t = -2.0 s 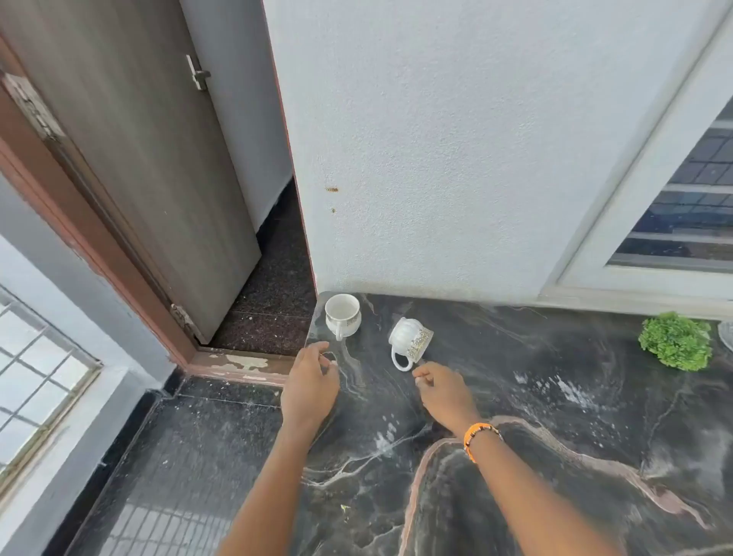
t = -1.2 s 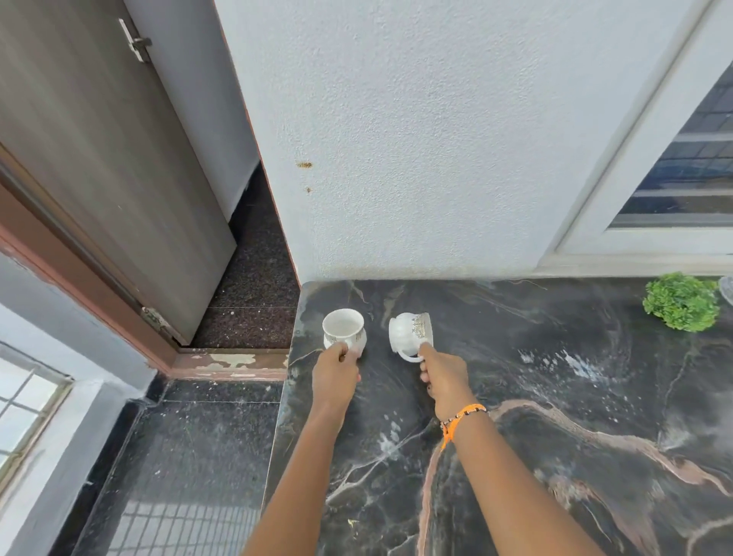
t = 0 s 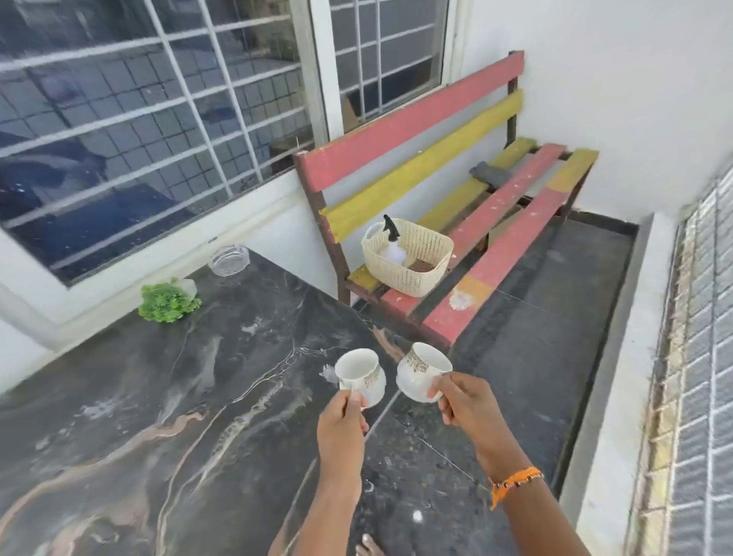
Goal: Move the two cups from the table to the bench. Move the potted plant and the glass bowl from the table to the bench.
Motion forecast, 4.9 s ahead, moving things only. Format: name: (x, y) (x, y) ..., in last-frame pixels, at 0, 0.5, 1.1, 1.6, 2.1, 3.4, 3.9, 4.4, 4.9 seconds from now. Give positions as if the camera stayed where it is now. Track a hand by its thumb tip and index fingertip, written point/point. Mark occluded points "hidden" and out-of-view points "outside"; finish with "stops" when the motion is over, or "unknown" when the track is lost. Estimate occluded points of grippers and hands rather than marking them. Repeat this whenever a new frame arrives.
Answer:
white patterned cup: (360, 376) (448, 302) (455, 289) (448, 296) (448, 304) hidden hidden hidden hidden
white patterned cup: (423, 371) (485, 300) (480, 286) (466, 284) (464, 291) hidden hidden hidden hidden
small green plant in white pot: (170, 300) (170, 300) (170, 300) (170, 300) (170, 300) (170, 300) (167, 292) (164, 285) (170, 278)
left hand: (353, 393)/(367, 412) (442, 314)/(456, 321) (454, 303)/(465, 302) (450, 310)/(457, 317) (454, 318)/(453, 319) (249, 295)/(250, 291) (189, 276)/(194, 298) (185, 283)/(177, 301) (202, 281)/(175, 296)
right hand: (437, 383)/(431, 402) (491, 314)/(488, 325) (486, 296)/(489, 307) (471, 294)/(476, 303) (473, 308)/(470, 310) (286, 272)/(278, 275) (254, 269)/(233, 263) (247, 257)/(253, 249) (250, 257)/(254, 254)

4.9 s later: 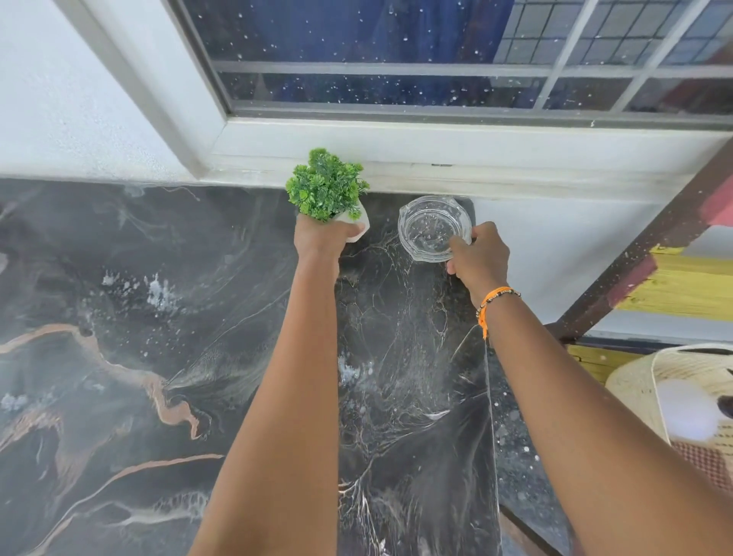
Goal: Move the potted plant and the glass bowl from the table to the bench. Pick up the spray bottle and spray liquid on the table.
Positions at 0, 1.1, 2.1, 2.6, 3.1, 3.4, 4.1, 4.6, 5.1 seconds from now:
small green plant in white pot: (329, 190) outside outside outside outside stops
clear glass bowl: (435, 228) outside outside outside outside outside outside outside hidden
white spray bottle with black nozzle: (691, 409) (691, 409) (691, 409) (691, 409) (691, 409) (691, 409) (715, 436) outside outside
left hand: (363, 226)/(324, 213) outside outside outside outside outside outside outside unknown
right hand: (456, 239)/(467, 238) outside outside outside outside outside outside outside unknown

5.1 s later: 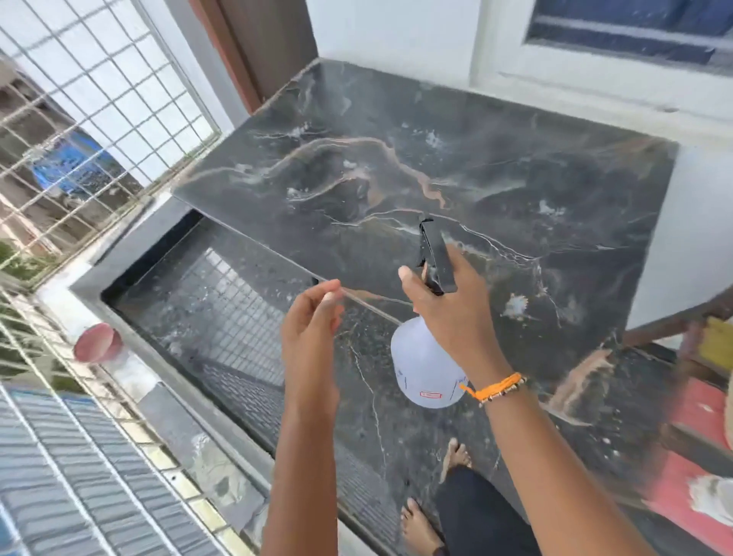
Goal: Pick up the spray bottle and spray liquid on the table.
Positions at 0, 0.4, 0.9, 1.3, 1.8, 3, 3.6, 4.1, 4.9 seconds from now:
white spray bottle with black nozzle: (428, 346) (345, 246) (319, 172) (303, 177) (322, 164) (477, 255) (393, 240) (254, 261) (319, 322)
left hand: (336, 294)/(346, 284) (266, 199)/(274, 190) (276, 127)/(282, 121) (276, 151)/(265, 127) (323, 151)/(330, 124) (426, 225)/(442, 186) (346, 200)/(341, 162) (239, 228)/(217, 198) (317, 269)/(325, 227)
right hand: (401, 267)/(418, 278) (305, 158)/(322, 173) (295, 101)/(310, 125) (298, 114)/(294, 124) (348, 105)/(338, 107) (548, 201)/(536, 201) (425, 172)/(417, 171) (252, 194)/(249, 196) (344, 251)/(341, 256)

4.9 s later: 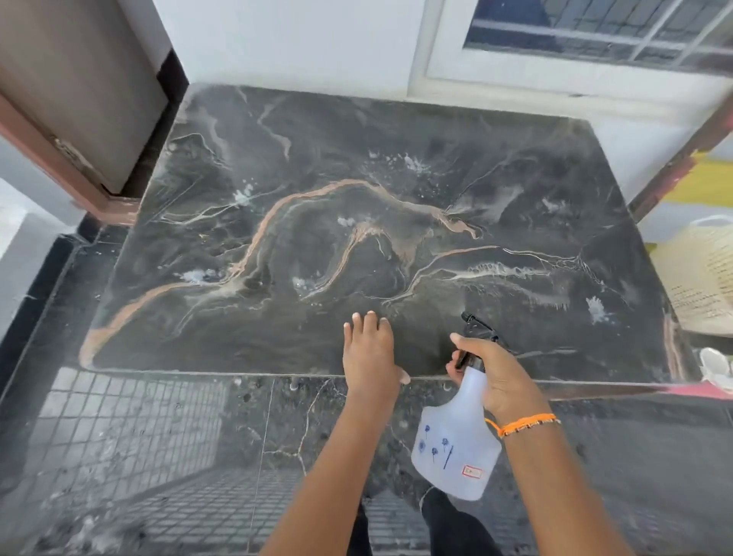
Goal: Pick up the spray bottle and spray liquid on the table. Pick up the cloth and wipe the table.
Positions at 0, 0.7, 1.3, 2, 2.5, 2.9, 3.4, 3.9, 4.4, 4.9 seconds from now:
white spray bottle with black nozzle: (459, 431) (627, 448) (731, 410) outside outside (709, 259) (705, 263) (705, 263) (705, 263) hidden
red checkered cloth: (723, 301) (723, 301) (723, 301) (723, 301) (723, 301) (723, 301) (703, 299) outside outside (602, 366)
left hand: (406, 368)/(379, 312) (580, 389)/(561, 316) (652, 334)/(622, 301) outside outside outside outside/(730, 265) outside outside (591, 362)/(583, 346)
right hand: (446, 338)/(450, 345) (633, 357)/(636, 362) outside outside outside (732, 258)/(728, 250) (716, 298)/(703, 288) outside outside (598, 318)/(572, 306)

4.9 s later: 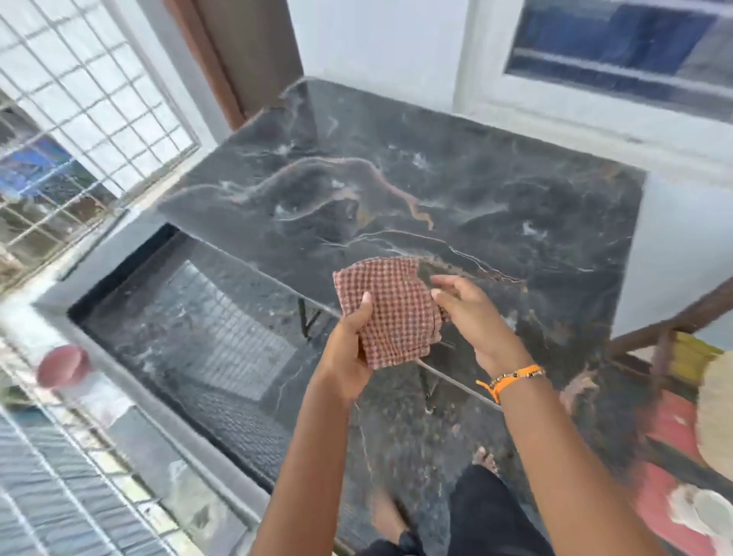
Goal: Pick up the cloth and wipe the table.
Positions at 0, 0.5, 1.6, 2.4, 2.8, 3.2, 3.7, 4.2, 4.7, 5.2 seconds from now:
red checkered cloth: (388, 310) (250, 284) (230, 142) (271, 128) (255, 120) (311, 107) (291, 93) (335, 94) (339, 119) (299, 134)
left hand: (371, 295)/(394, 297) (226, 270)/(257, 269) (233, 130)/(246, 150) (240, 139)/(248, 136) (215, 145)/(226, 135) (240, 136)/(248, 119) (249, 133)/(251, 122) (277, 139)/(276, 117) (276, 135)/(277, 116) (264, 146)/(271, 127)
right hand: (432, 291)/(426, 279) (272, 250)/(270, 242) (246, 153)/(257, 144) (282, 139)/(293, 130) (237, 128)/(246, 118) (311, 115)/(325, 102) (278, 97)/(284, 83) (333, 96)/(345, 85) (342, 125)/(359, 113) (287, 142)/(297, 130)

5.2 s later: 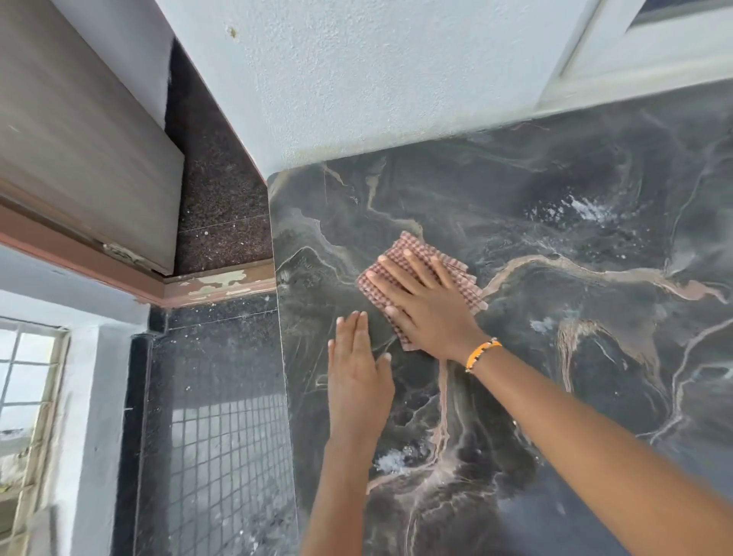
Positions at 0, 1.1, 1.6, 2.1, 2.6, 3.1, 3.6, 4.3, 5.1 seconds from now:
red checkered cloth: (420, 289) (500, 307) (718, 246) (558, 216) (685, 198) (505, 161) (636, 135) (559, 170) (579, 175)
left hand: (382, 348)/(357, 306) (447, 317)/(390, 290) (566, 311)/(502, 247) (566, 304)/(506, 236) (573, 271)/(509, 211) (567, 271)/(507, 212) (610, 279)/(555, 206) (593, 276)/(527, 221) (575, 315)/(494, 266)
right hand: (390, 307)/(377, 274) (476, 334)/(449, 305) (677, 251)/(664, 218) (533, 236)/(514, 204) (646, 193)/(658, 159) (476, 179)/(465, 145) (610, 133)/(607, 104) (527, 173)/(528, 139) (549, 188)/(533, 159)

